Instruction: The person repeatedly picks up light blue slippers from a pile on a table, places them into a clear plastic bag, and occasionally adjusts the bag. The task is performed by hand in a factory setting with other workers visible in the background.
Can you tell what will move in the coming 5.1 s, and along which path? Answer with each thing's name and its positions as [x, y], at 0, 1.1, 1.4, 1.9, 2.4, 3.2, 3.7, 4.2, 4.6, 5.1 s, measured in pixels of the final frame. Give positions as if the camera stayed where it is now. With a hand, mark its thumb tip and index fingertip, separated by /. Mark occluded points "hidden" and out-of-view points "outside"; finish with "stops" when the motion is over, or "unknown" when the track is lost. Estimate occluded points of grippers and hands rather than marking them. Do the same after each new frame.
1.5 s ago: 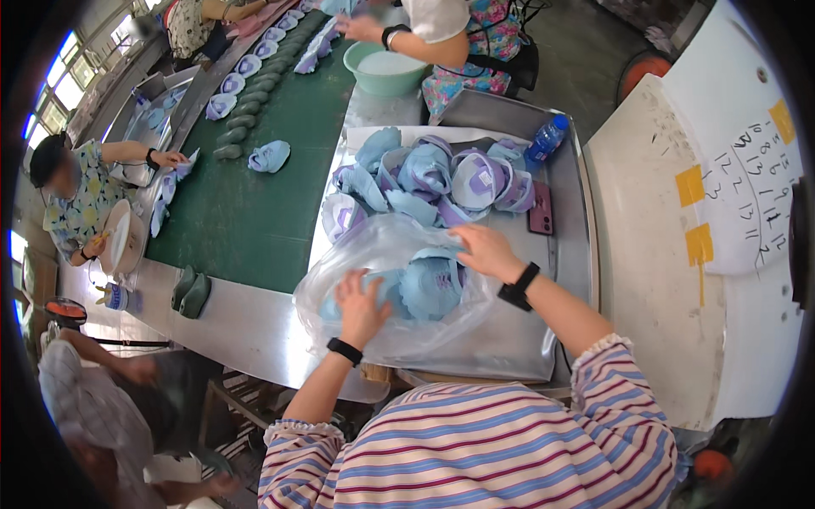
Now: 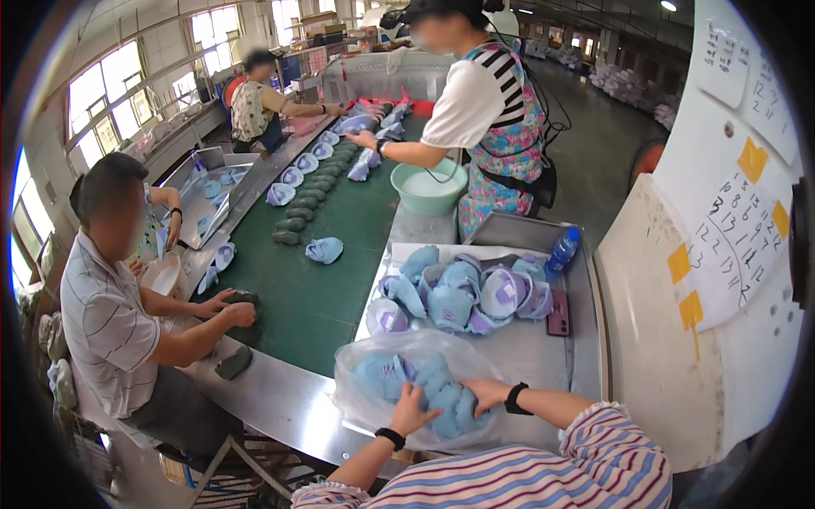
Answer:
stack of light blue slipper uppers: [386, 375] [334, 324] [305, 301] [309, 297] [297, 304] [338, 296] [337, 266] stops
stack of light blue slipper uppers: [448, 400] [417, 344] [363, 328] [356, 334] [370, 366] [385, 346] [400, 354] [311, 323] [238, 289] [221, 290]
left hand: [443, 414]/[424, 387] [333, 333]/[321, 322] [316, 320]/[314, 317] [314, 330]/[308, 320] [300, 339]/[295, 322] [331, 323]/[329, 314] [367, 341]/[380, 324] [294, 328]/[293, 330] [227, 291]/[219, 300] [408, 414]/[414, 391]
right hand: [476, 417]/[459, 385] [432, 329]/[423, 318] [384, 355]/[381, 344] [381, 362]/[379, 349] [409, 388]/[404, 375] [409, 370]/[402, 359] [427, 374]/[426, 358] [397, 347]/[399, 329] [426, 387]/[423, 384] [444, 372]/[439, 350]

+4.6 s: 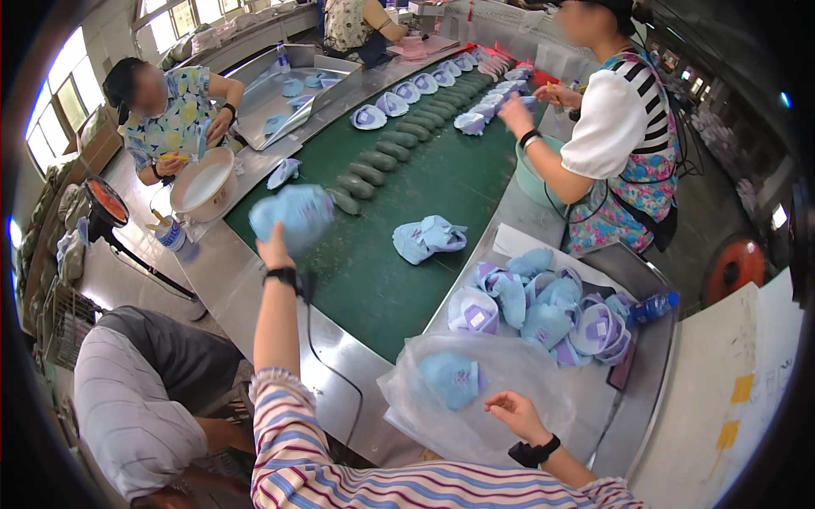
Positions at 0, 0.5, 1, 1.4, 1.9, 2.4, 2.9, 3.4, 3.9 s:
clear plastic bag: [478, 394] [482, 399] [490, 411] [490, 411] [490, 411] [490, 411] [471, 401] [483, 410] [545, 449]
stack of light blue slipper uppers: [293, 216] [270, 213] stops
small bunch of light blue slipper uppers: [450, 378] [450, 378] [448, 383] [470, 390] [445, 367] [460, 369] [295, 211] [327, 242] [327, 242]
left hand: [279, 220]/[265, 226] [456, 425]/[472, 402] [433, 406]/[425, 377] [462, 415]/[449, 392] [411, 369]/[407, 345] [443, 356]/[437, 341] [296, 207]/[290, 208] [412, 382]/[405, 369] [498, 469]/[519, 449]
right hand: [493, 408]/[489, 403] [504, 386]/[506, 360] [444, 394]/[449, 355] [469, 395]/[472, 368] [531, 374]/[510, 355] [499, 362]/[496, 342] [502, 434]/[505, 409] [552, 399]/[557, 385] [517, 477]/[527, 458]

